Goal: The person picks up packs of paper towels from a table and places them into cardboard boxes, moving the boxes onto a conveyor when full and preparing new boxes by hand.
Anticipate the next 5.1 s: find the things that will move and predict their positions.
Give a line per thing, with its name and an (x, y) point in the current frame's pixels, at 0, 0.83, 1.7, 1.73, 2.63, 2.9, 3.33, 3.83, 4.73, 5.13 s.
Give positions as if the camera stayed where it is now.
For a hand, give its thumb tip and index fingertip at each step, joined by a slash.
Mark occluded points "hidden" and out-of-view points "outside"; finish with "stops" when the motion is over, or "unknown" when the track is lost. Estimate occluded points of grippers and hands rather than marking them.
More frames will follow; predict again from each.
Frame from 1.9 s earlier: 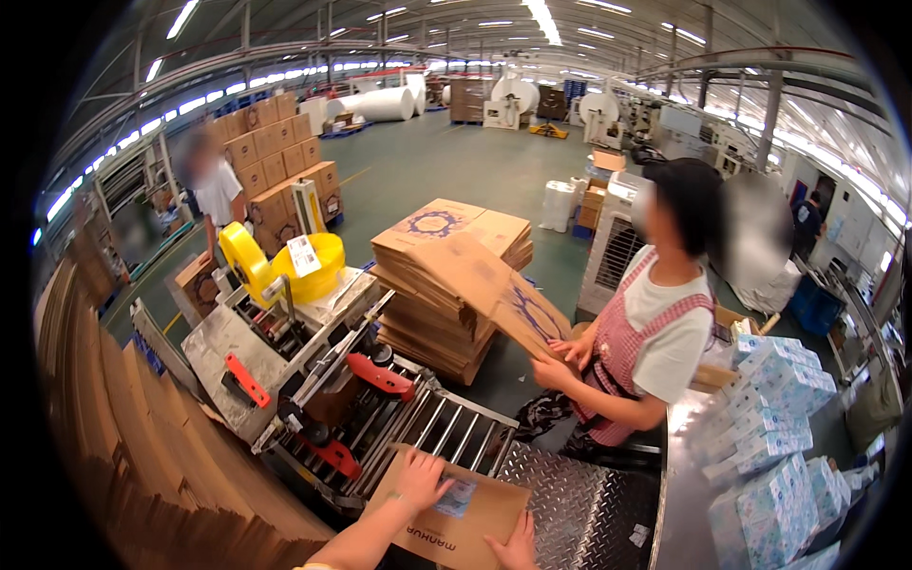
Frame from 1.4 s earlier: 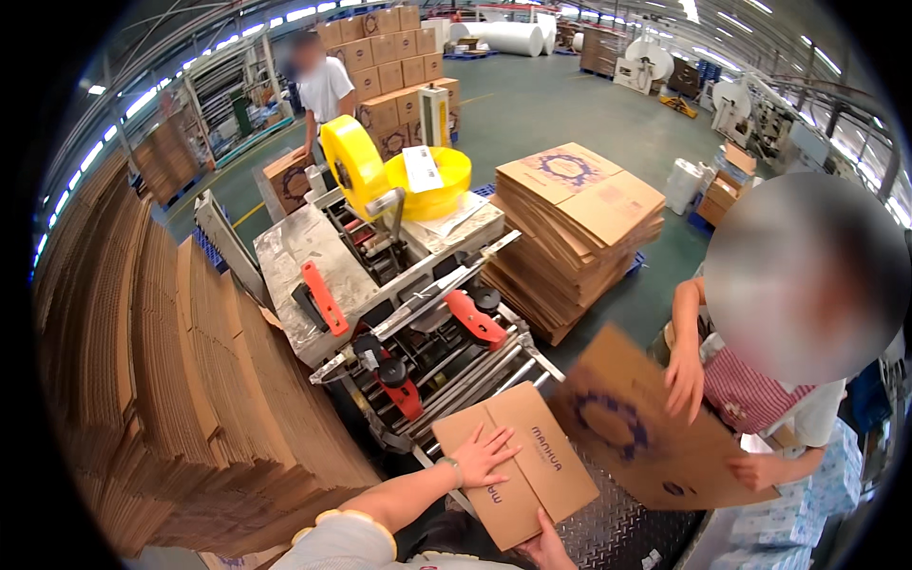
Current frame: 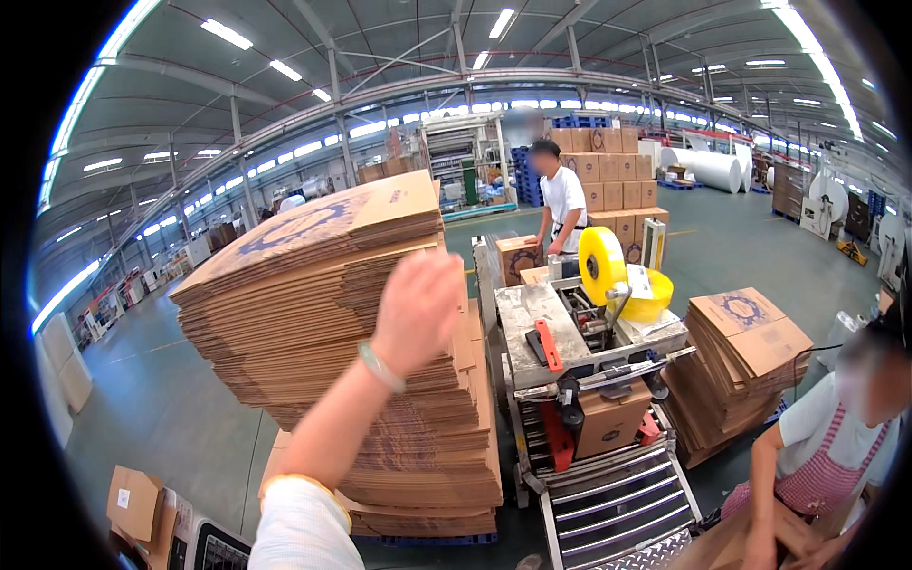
brown cardboard box: (314, 228) (451, 272) (642, 565) (642, 567) outside outside hidden outside outside outside
left hand: (450, 296)/(464, 278) (508, 264)/(477, 259) (660, 528)/(641, 487) (655, 526)/(637, 487) (646, 529)/(638, 491) outside/(641, 518) outside outside (591, 543)/(580, 552) outside

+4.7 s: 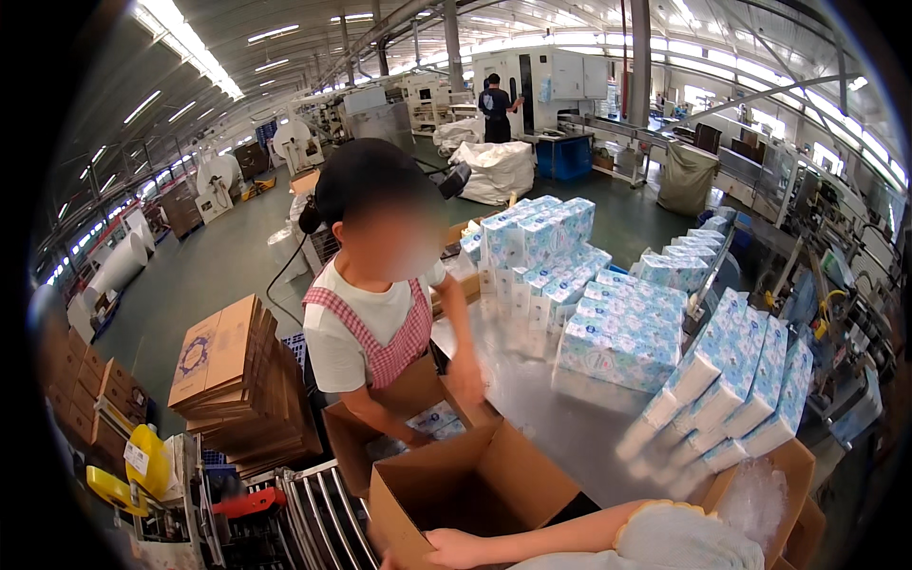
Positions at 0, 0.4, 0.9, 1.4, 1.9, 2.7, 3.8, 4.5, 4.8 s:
brown cardboard box: (470, 496) (479, 500) (482, 506) (489, 513) stops
blue floral paper towel pack: (624, 328) (624, 328) (624, 328) (620, 334) (624, 384) (585, 414) (514, 534) (516, 536) (523, 512)
blue floral paper towel pack: (630, 309) (630, 309) (630, 309) (630, 309) (630, 309) (610, 343) (471, 498) (494, 514) (505, 484)
left hand: (372, 566)/(389, 569) (439, 534)/(420, 523) (406, 530)/(388, 526) (486, 495)/(481, 477) (587, 437)/(583, 389) (555, 444)/(561, 401) (469, 560)/(454, 532) (495, 559)/(487, 542) (480, 520)/(478, 513)
right hand: (420, 565)/(415, 560) (526, 495)/(510, 475) (588, 382)/(591, 364) (592, 337)/(598, 308) (587, 410)/(575, 399) (590, 360)/(595, 320) (475, 509)/(430, 502) (489, 525)/(459, 522) (497, 458)/(505, 461)

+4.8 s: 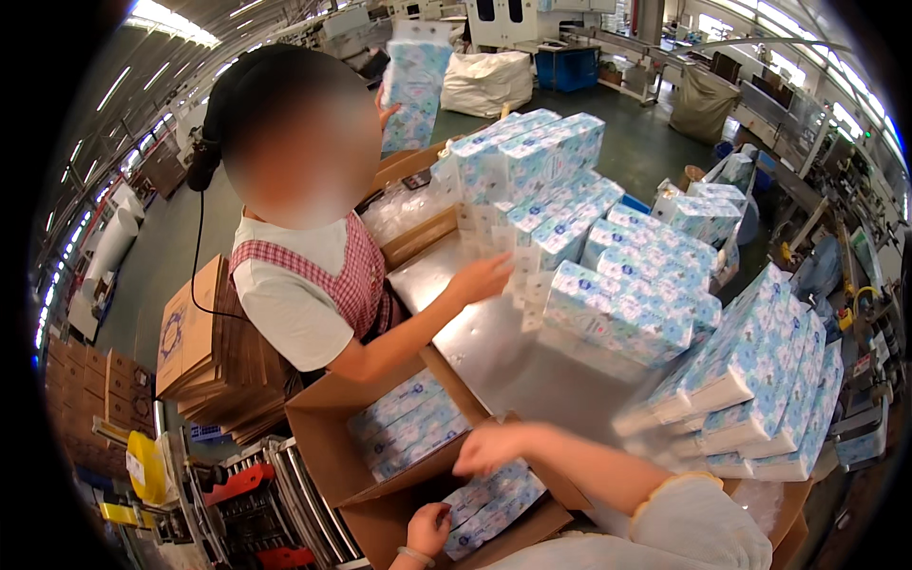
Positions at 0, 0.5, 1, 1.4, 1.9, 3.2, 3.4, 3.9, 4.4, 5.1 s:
blue floral paper towel pack: (616, 313) (616, 313) (538, 418) (495, 476) hidden hidden hidden hidden hidden hidden
blue floral paper towel pack: (656, 285) (649, 297) (595, 362) (595, 365) (405, 565) hidden hidden hidden hidden hidden
small clear plastic pieces: hidden hidden hidden hidden hidden hidden hidden (724, 547) (719, 507) (491, 520)
left hand: (453, 518)/(452, 509) (580, 420)/(591, 406) (535, 428)/(562, 398) (468, 528)/(444, 490) (475, 550)/(466, 525) (494, 491)/(490, 472) (455, 491)/(446, 486) (466, 503)/(457, 488) (510, 522)/(510, 509) (472, 524)/(475, 524)
right hand: (469, 461)/(481, 460) (619, 298)/(630, 271) (572, 374)/(581, 315) (603, 388)/(597, 338) (482, 559)/(424, 545) (685, 503)/(694, 489) (737, 538)/(750, 532) (726, 542)/(730, 543) (707, 516)/(711, 513) (522, 507)/(515, 496)

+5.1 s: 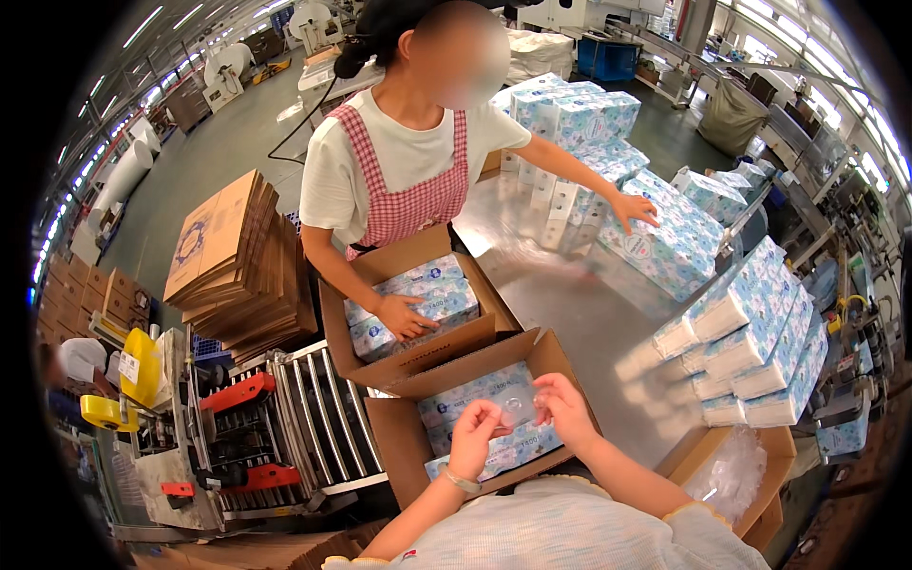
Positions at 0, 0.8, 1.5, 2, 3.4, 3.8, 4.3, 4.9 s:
blue floral paper towel pack: (734, 292) (734, 292) (734, 292) (742, 281) (487, 444) (513, 408) (466, 377) (463, 377)
blue floral paper towel pack: (791, 370) (791, 370) (791, 370) (792, 383) (452, 406) (418, 458) (484, 413) (484, 409)
left hand: (498, 410)/(500, 412) (507, 403)/(500, 400) (512, 396)/(503, 372) (726, 331)/(742, 311) (443, 434)/(442, 411) (454, 433)/(449, 411) (454, 419)/(422, 397) (410, 457)/(397, 452)
right hand: (546, 395)/(540, 385) (639, 420)/(643, 406) (595, 375)/(592, 364) (805, 365)/(817, 370) (564, 419)/(536, 401) (492, 425)/(449, 452) (483, 400)/(468, 366) (551, 365)/(554, 358)

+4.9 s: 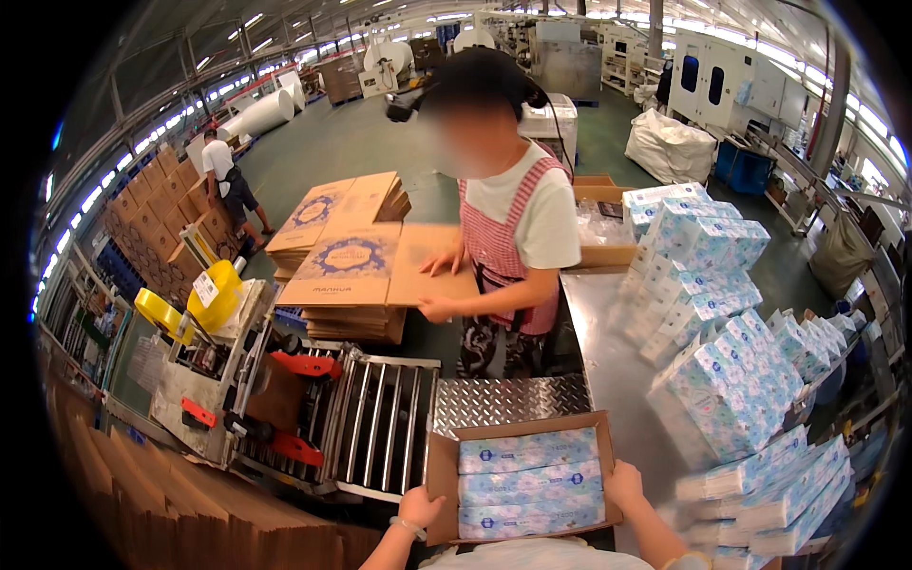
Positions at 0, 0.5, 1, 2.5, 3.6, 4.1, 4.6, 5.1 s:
brown cardboard box: (524, 482) (384, 458) (379, 448) (290, 388) (222, 461) hidden hidden hidden
blue floral paper towel pack: (527, 452) (391, 430) hidden hidden hidden hidden hidden hidden
blue floral paper towel pack: (530, 484) (388, 460) hidden hidden hidden hidden hidden hidden
left hand: (444, 498)/(433, 489) (353, 472)/(345, 443) (372, 445)/(362, 404) (323, 424)/(309, 408) unknown
right hand: (609, 469)/(614, 464) (417, 459)/(440, 432) (414, 471)/(428, 435) (336, 388)/(351, 386) (459, 496)/(458, 500) (466, 500)/(467, 503) (475, 492)/(473, 490) (495, 537)/(496, 480)

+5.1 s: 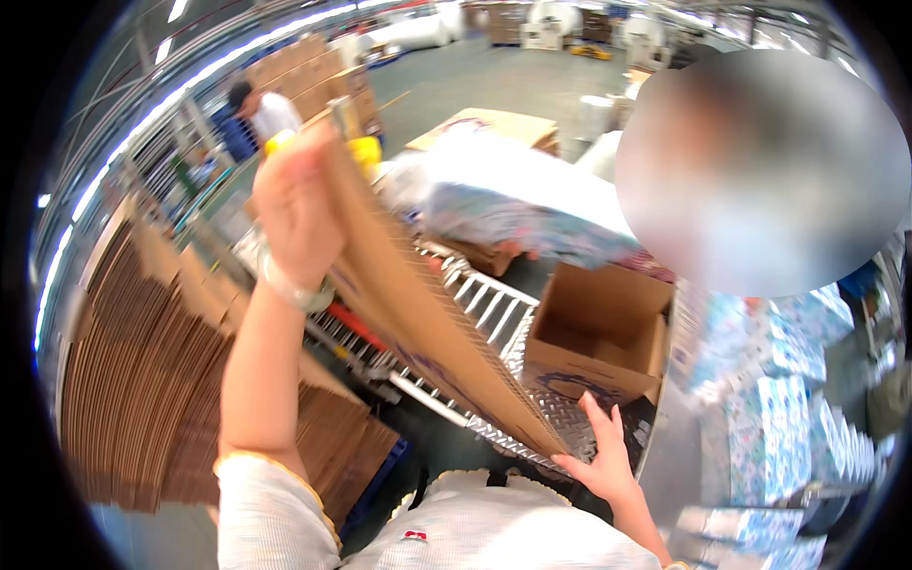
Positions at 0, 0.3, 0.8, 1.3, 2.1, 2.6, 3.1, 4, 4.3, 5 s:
brown cardboard box: (428, 321) (509, 400) (493, 403) (508, 384) (541, 388) (547, 407) (497, 388) (569, 420) (557, 415) (557, 415)
blue floral paper towel pack: hidden hidden hidden hidden hidden (784, 442) (784, 442) (784, 442) (784, 442) (765, 442)
left hand: (310, 156)/(342, 167) (399, 304)/(387, 295) (451, 372)/(416, 344) (452, 389)/(434, 344) (527, 457)/(542, 414) (556, 444)/(567, 401) (424, 375)/(411, 349) (517, 400)/(506, 378) (503, 387)/(502, 367) (695, 437)/(721, 425)
right hand: (554, 460)/(583, 403) (566, 449)/(576, 454) (522, 479)/(526, 461) (618, 441)/(624, 428) (594, 453)/(586, 414) (586, 427)/(583, 402) (548, 424)/(550, 422) (655, 460)/(670, 437) (702, 432)/(725, 413) (729, 441)/(756, 421)

